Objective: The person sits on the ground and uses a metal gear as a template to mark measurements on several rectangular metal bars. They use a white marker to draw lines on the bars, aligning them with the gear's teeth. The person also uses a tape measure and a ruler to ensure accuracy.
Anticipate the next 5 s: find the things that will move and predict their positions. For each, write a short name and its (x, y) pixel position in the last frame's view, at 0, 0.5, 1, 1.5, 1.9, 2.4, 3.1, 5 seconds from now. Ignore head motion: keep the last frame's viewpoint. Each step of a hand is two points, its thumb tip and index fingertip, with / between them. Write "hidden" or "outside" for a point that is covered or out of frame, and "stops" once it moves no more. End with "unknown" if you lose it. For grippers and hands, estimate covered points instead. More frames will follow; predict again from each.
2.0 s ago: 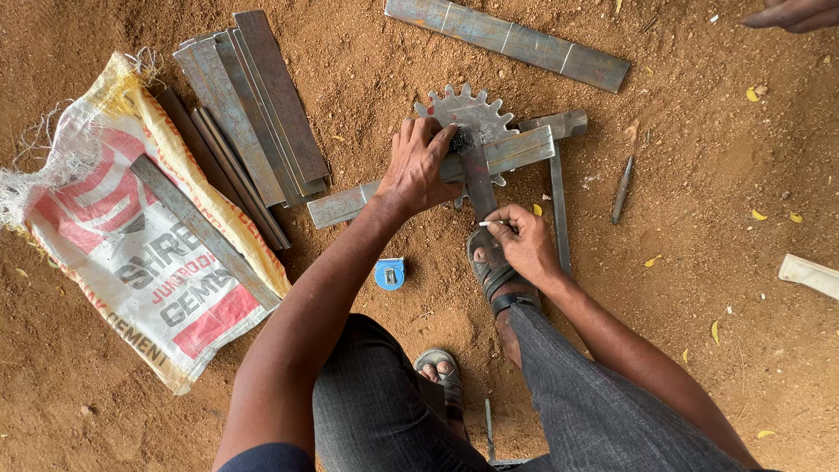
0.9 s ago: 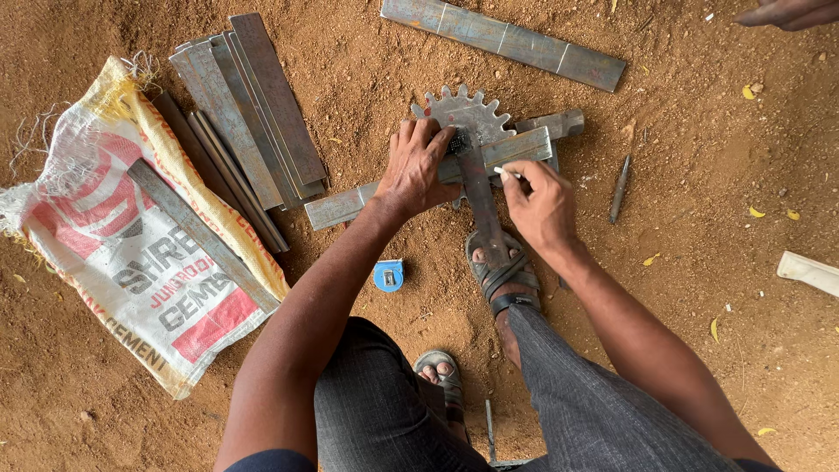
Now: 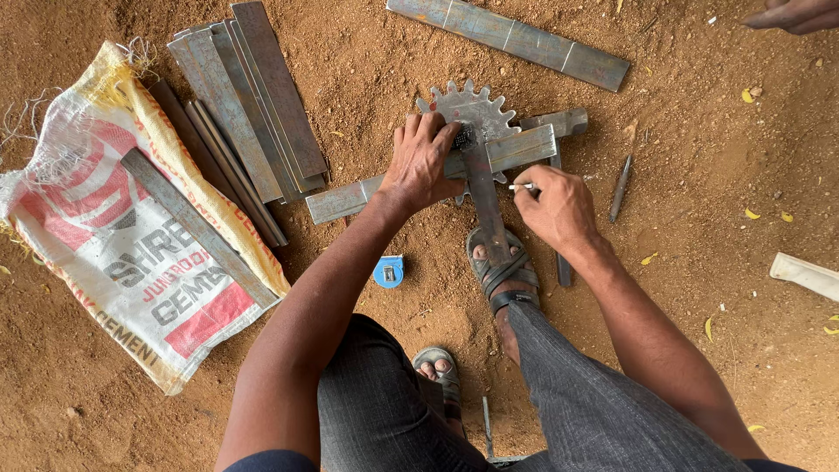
white chalk piece: (518, 186) (497, 220) (528, 187) (547, 205) (561, 220) hidden hidden hidden
metal try square: (480, 178) (474, 203) (313, 312) (342, 371) stops
long rusty flat steel bar: (198, 227) (198, 227) (198, 227) (194, 262) (193, 254) (230, 184) (509, 10) outside
left hand: (456, 194)/(456, 122) (460, 179)/(457, 143) (304, 337)/(289, 341) (275, 291)/(253, 304) (258, 288)/(262, 292) (252, 249)/(245, 279) (445, 31)/outside (205, 239)/(181, 235)
right hand: (524, 189)/(523, 183) (505, 224)/(496, 217) (528, 192)/(524, 177) (545, 226)/(539, 215) (564, 226)/(560, 210) (606, 174)/(604, 153) (589, 58)/outside (606, 122)/(610, 113)

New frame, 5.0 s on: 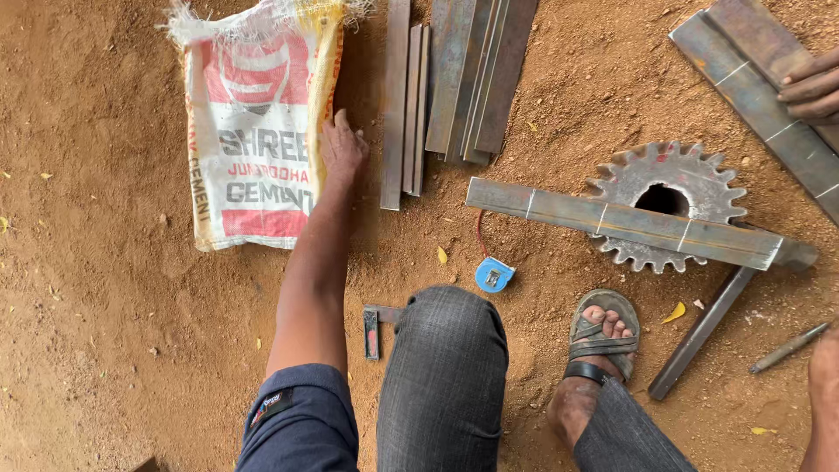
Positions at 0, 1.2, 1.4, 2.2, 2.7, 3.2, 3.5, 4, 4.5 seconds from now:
grey flat steel bar: (395, 102) (371, 90) (461, 72) (628, 224) (637, 200) (643, 201) stops
chalk-marked flat steel bar: (619, 222) (619, 222) (619, 222) (619, 222) (645, 167) (647, 171) (650, 171) stops
left hand: (361, 131)/(346, 114) (367, 122)/(367, 136) (435, 155)/(405, 145) (573, 219)/(607, 171) (589, 190)/(632, 142) (527, 156)/(503, 120) (514, 159)/(501, 132) (510, 160)/(502, 139) (513, 161)/(502, 140)
right hand: (821, 308)/(827, 302) (831, 349)/(828, 353) outside (764, 260)/(752, 267) (773, 251)/(804, 238) (776, 251)/(814, 244) (767, 242)/(802, 233) (768, 243)/(801, 236) (776, 244)/(803, 237)

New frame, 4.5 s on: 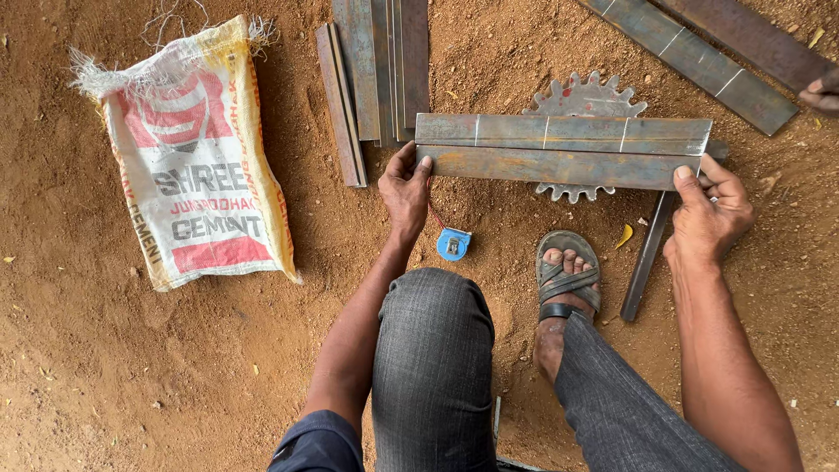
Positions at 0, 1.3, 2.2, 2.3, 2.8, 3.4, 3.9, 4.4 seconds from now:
white chalk piece: hidden (745, 201) (640, 163) (648, 154) (651, 159) (631, 160) (630, 162) (626, 180)
left hand: (426, 160)/(411, 143) (534, 188)/(546, 106) (528, 188)/(543, 111) stops
right hand: (678, 173)/(698, 160) (727, 197)/(752, 170) (641, 164)/(645, 160) (649, 160)/(655, 152) (645, 162)/(653, 158) (637, 164)/(638, 162) (637, 164)/(636, 164) (632, 185)/(631, 183)

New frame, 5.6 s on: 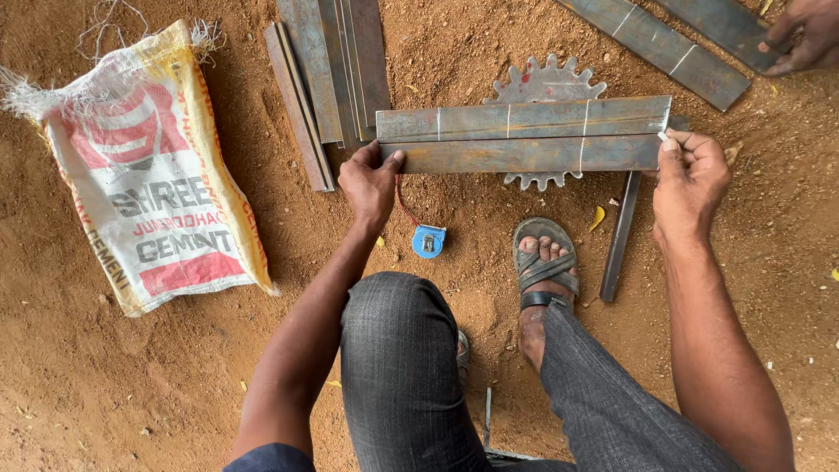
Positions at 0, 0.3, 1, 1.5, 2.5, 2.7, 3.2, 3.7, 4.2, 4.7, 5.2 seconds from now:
white chalk piece: (663, 135) (669, 134) (710, 130) (715, 129) (493, 151) (480, 142) (481, 139) (520, 136) (560, 133) (557, 156) (589, 199)
grey flat steel bar: (519, 155) (527, 154) (557, 152) (561, 152) (560, 147) (558, 150) (560, 147) (561, 149) (554, 150) stops
left hand: (397, 158)/(379, 142) (402, 154)/(387, 140) (441, 176)/(419, 134) (439, 175)/(412, 121) stops
right hand: (664, 147)/(670, 137) (670, 144)/(678, 135) (712, 139)/(717, 130) (719, 140)/(725, 128) (498, 156)/(500, 152) (484, 145)/(487, 141) (487, 140)/(486, 136) (491, 181)/(493, 183) (568, 138)/(568, 132) (564, 155)/(561, 153) (596, 204)/(592, 192)

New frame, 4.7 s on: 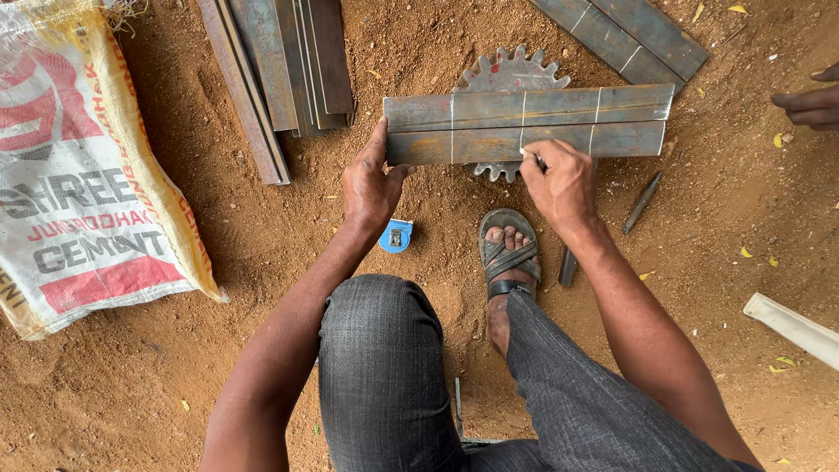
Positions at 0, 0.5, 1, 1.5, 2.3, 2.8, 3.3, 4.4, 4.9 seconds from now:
white chalk piece: (524, 152) (553, 194) (600, 209) (559, 235) (670, 286) hidden hidden hidden hidden
grey flat steel bar: (523, 143) (519, 144) (535, 122) stops
white printed cement sack: (76, 177) (76, 177) (76, 177) (76, 177) (76, 177) outside (34, 334) (52, 191) (52, 191)
left hand: (410, 168)/(382, 117) (411, 172)/(376, 116) (372, 204)/(346, 182) (285, 223)/(243, 217) (190, 243)/(128, 254) outside outside (223, 275)/(182, 254) (327, 209)/(283, 175)
right hand: (531, 152)/(527, 149) (560, 199)/(556, 186) (595, 216)/(595, 197) (548, 245)/(556, 237) (637, 268)/(652, 270) (634, 297)/(648, 298) (557, 338)/(571, 326) (730, 325)/(718, 313) (690, 176)/(672, 186)

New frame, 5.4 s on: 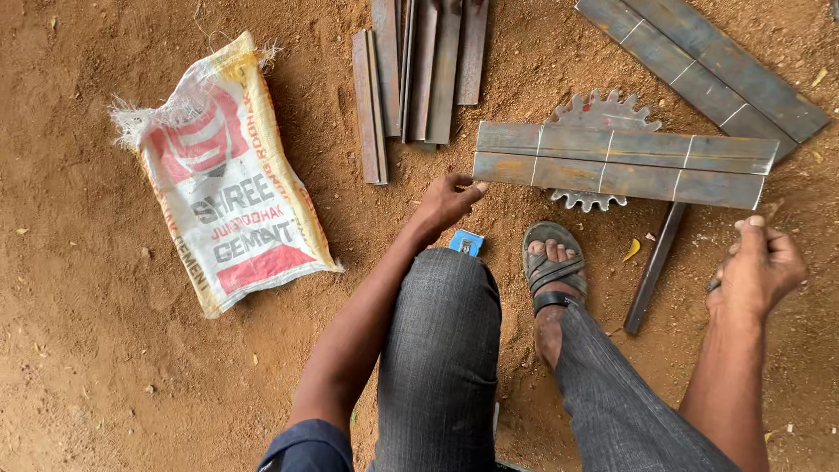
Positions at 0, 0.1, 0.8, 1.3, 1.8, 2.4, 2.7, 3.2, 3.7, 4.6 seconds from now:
left hand: (484, 188)/(469, 183) (482, 188)/(466, 184) (445, 282)/(434, 269) (395, 302)/(399, 302) (429, 236)/(440, 235) (451, 247)/(457, 246) (452, 254)/(457, 252) stops

